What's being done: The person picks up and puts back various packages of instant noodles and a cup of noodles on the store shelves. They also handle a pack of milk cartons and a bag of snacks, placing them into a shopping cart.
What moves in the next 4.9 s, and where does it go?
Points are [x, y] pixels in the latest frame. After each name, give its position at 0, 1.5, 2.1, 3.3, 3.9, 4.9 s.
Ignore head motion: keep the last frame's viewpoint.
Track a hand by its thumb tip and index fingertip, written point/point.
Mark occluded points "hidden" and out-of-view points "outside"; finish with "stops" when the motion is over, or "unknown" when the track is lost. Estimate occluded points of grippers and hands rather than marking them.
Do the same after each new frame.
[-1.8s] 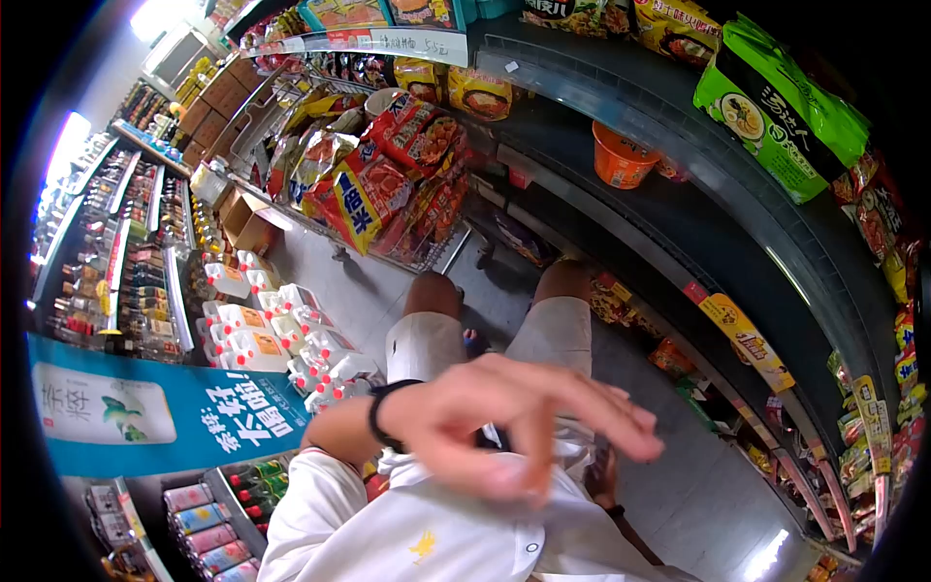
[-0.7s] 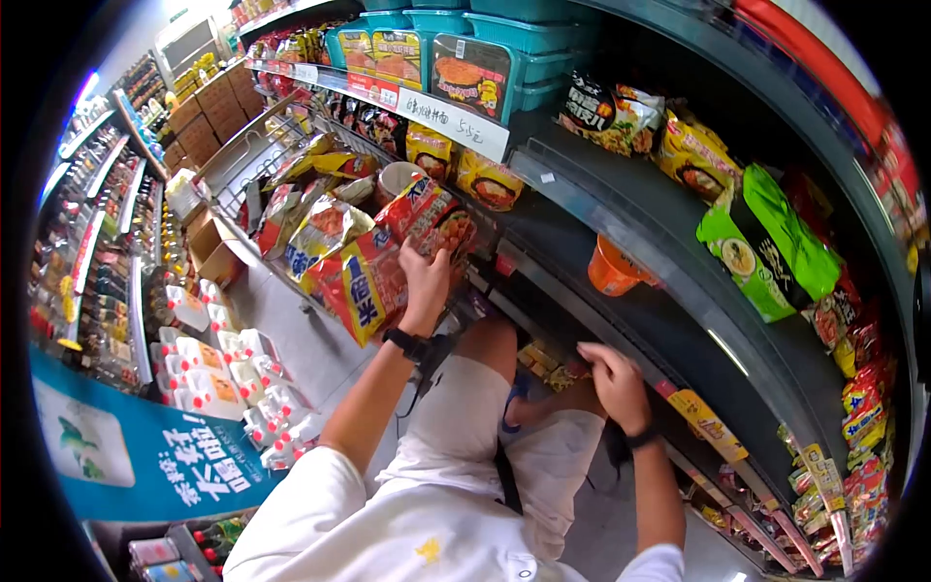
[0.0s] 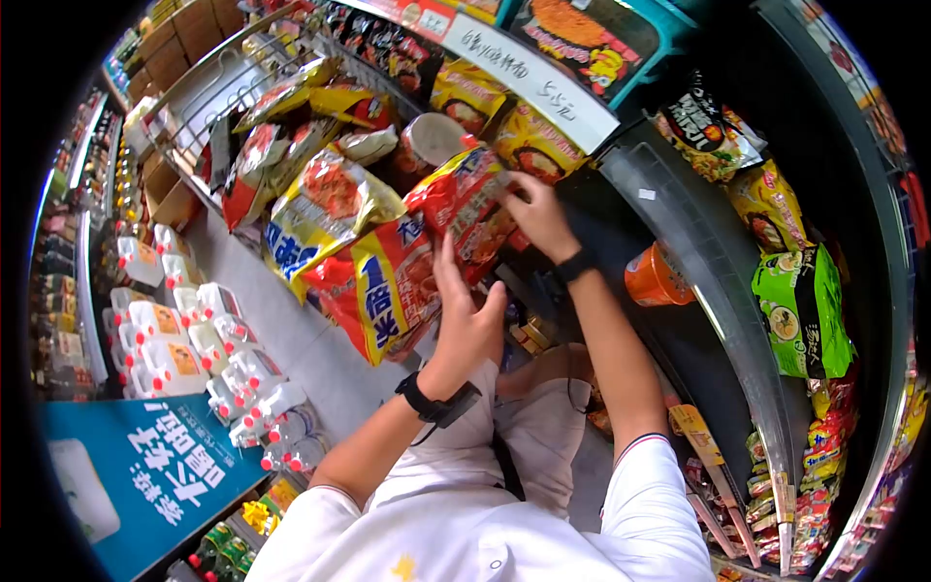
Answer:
red noodle packet with yellow stripe and blue lettering: [378, 288] [378, 288] [378, 288] [378, 288] [361, 315] hidden
left hand: [499, 286]/[448, 234] [623, 182]/[616, 167] [631, 211]/[632, 203] [533, 296]/[543, 264] [374, 379]/[325, 348] [637, 186]/[634, 172]
right hand: [497, 189]/[499, 178] [631, 201]/[644, 200] [638, 246]/[635, 239] [585, 302]/[580, 290] [415, 327]/[416, 285] [637, 225]/[646, 220]

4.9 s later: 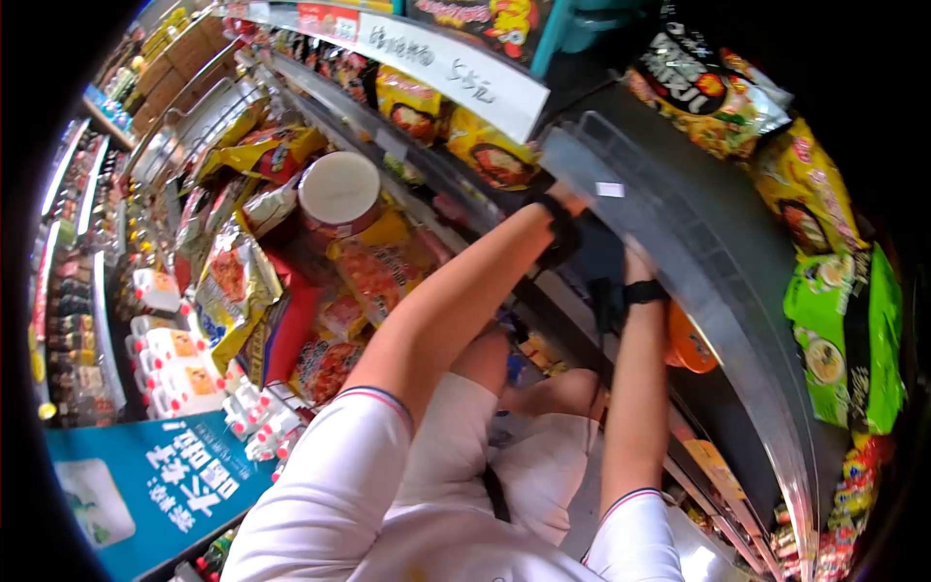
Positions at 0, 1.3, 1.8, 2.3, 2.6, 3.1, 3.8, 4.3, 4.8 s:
yellow tomato beef noodle packet: [381, 266] [380, 257] [364, 258] [396, 343] [451, 359] [490, 381] [539, 412] [630, 461] [819, 401]
left hand: [626, 174]/[621, 156] [373, 269]/[329, 246] [346, 282]/[335, 253] [356, 379]/[358, 346] [396, 408]/[400, 365] [437, 435]/[448, 394] [507, 466]/[517, 421] [609, 505]/[627, 472] [772, 481]/[823, 423]
right hand: [639, 223]/[652, 215] [373, 330]/[403, 277] [380, 327]/[392, 323] [430, 437]/[432, 396] [498, 421]/[507, 387] [539, 435]/[536, 409] [592, 462]/[590, 449] [655, 512]/[666, 495] [808, 503]/[840, 485]

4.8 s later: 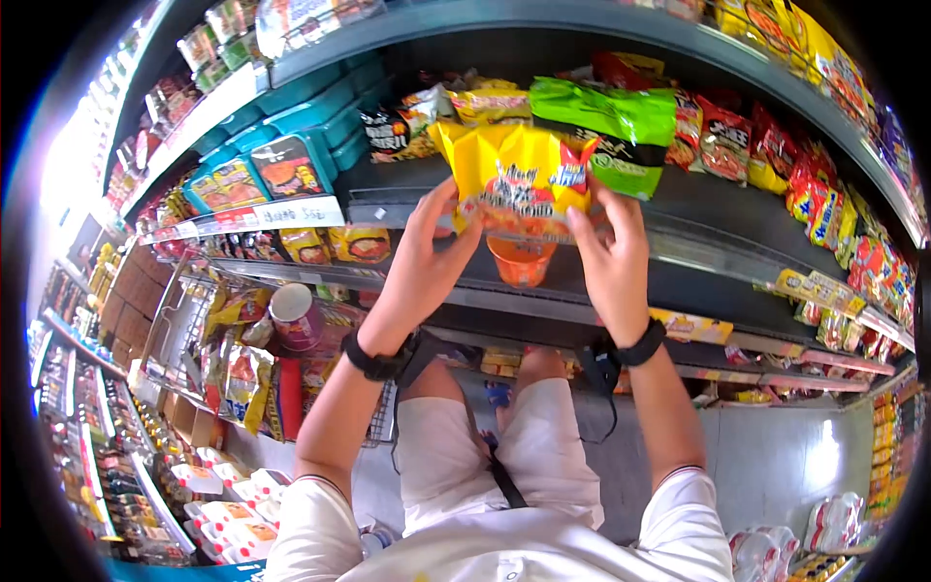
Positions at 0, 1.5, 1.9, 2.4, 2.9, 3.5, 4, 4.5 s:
yellow tomato beef noodle packet: [516, 179] [486, 113] [488, 116] [486, 113] [496, 112] [491, 110] [481, 168] [481, 168]
left hand: [478, 227]/[463, 181] [526, 154]/[517, 113] [528, 151]/[509, 103] [517, 144]/[493, 96] [520, 131]/[522, 89] [501, 136]/[488, 105] [256, 374]/[239, 363] [264, 414]/[247, 416]
right hand: [573, 214]/[591, 180] [628, 143]/[647, 137] [643, 135]/[656, 138] [645, 144]/[659, 135] [644, 129]/[665, 123] [622, 177]/[635, 151] [321, 339]/[318, 336] [250, 368]/[249, 347]

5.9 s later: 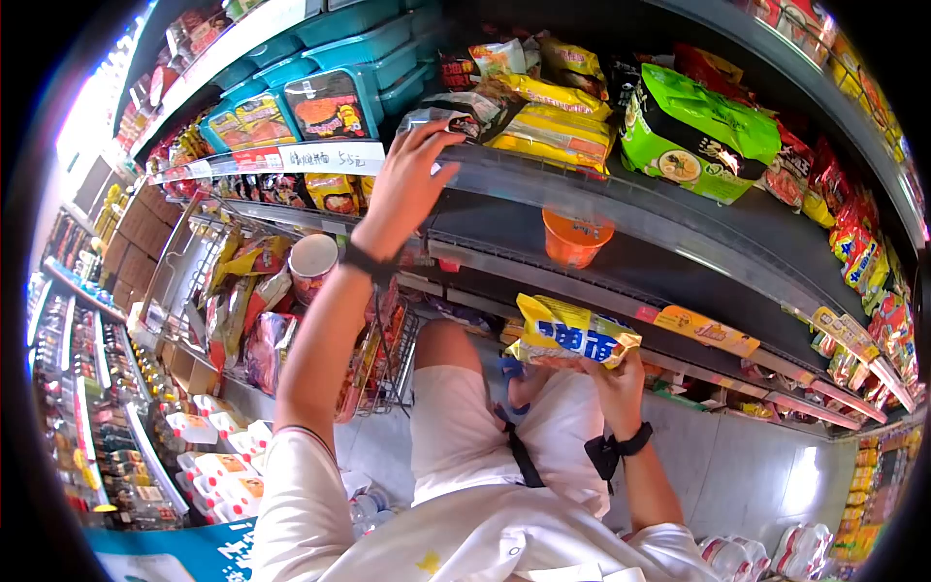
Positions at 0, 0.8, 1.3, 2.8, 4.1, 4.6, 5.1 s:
yellow tomato beef noodle packet: [553, 138] [553, 138] [553, 138] [569, 99] [581, 83] [573, 77] [563, 70]
yellow and silver noodle packet with blue lettering: [570, 333] [591, 341] [617, 345] [708, 307] [697, 319] [710, 325] [716, 321]
black and white noodle packet: [448, 116] [457, 101] [477, 84] [561, 77] stops
left hand: [454, 164]/[461, 136] [446, 91]/[452, 75] [460, 60]/[455, 48] [549, 65]/[536, 76] [603, 75]/[586, 40] [581, 82]/[587, 28] [596, 62]/[608, 24]
right hand: [585, 362]/[601, 344] [603, 366]/[621, 353] [629, 371]/[643, 356] [716, 341]/[727, 328] [703, 352]/[719, 341] [715, 357]/[729, 349] [720, 351]/[734, 343]

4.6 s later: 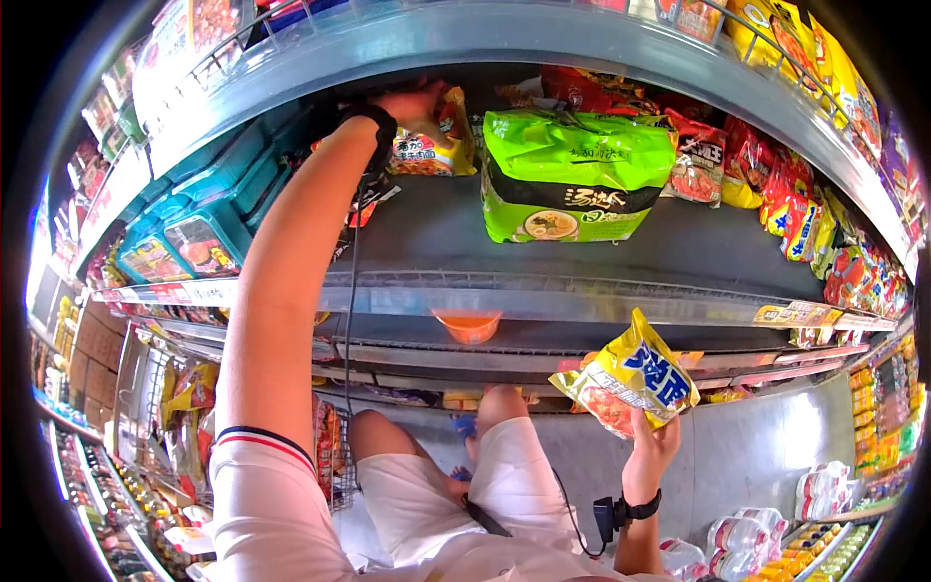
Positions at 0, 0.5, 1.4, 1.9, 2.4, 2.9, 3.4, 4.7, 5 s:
yellow and silver noodle packet with blue lettering: [628, 380] [635, 372] [635, 373] [630, 374] [630, 386] [596, 391] [607, 401] [496, 428] [460, 434]
black and white noodle packet: [371, 201] [371, 201] [371, 201] [371, 201] [371, 201] [318, 212] [326, 216] hidden hidden
left hand: [439, 144]/[437, 77] [451, 116]/[458, 65] [430, 120]/[441, 77] [424, 128]/[438, 88] [403, 165]/[380, 111] [313, 225]/[314, 198] [332, 214]/[336, 169] [251, 325]/[245, 316] [427, 438]/[434, 430]
right hand: [639, 413]/[655, 398] [644, 404]/[660, 389] [643, 406]/[662, 390] [638, 406]/[657, 391] [640, 421]/[659, 403] [611, 426]/[632, 405] [618, 437]/[639, 420] [520, 447]/[525, 428] [483, 434]/[488, 425]

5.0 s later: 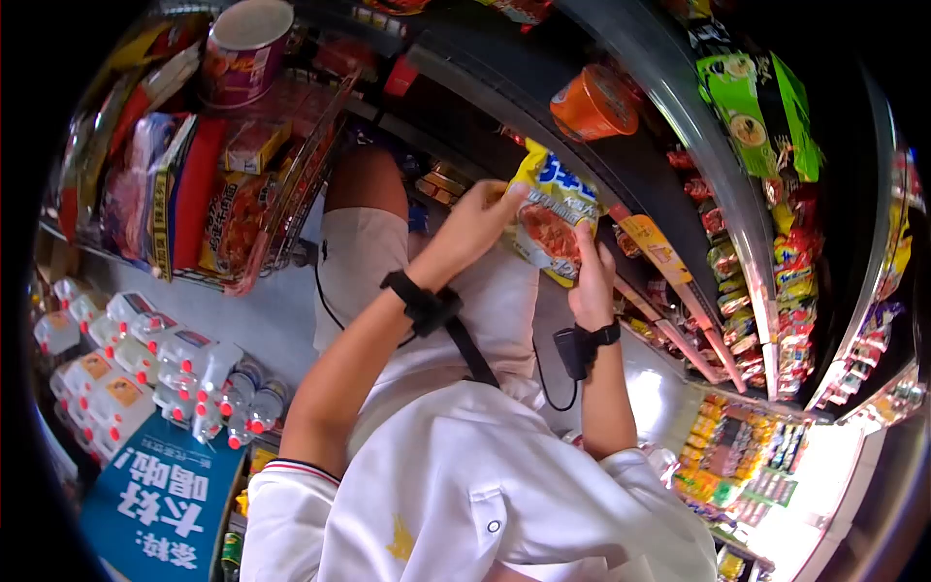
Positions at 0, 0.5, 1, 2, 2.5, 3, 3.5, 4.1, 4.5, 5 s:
yellow and silver noodle packet with blue lettering: [553, 212] [517, 214] [501, 250] [546, 93] [677, 193] [570, 83] [527, 40] [486, 5] stops
purple and red noodle bag: [163, 192] [163, 192] [163, 192] [163, 192] [163, 192] [163, 192] [163, 192] [163, 192] [163, 192] [155, 217]
left hand: [524, 197]/[511, 193] [498, 223]/[484, 198] [474, 245]/[466, 238] [498, 122]/[486, 76] [642, 211]/[652, 173] [527, 88]/[530, 58] outside [429, 57]/[425, 35] [137, 281]/[111, 304] [165, 319]/[164, 287]
right hand: [587, 226]/[574, 220] [552, 231]/[537, 232] [529, 269]/[518, 266] [571, 149]/[585, 124] [676, 225]/[687, 215] [591, 149]/[606, 121] [531, 18]/[532, 13] [463, 37]/[461, 29] [167, 143]/[199, 90] [138, 186]/[159, 125]

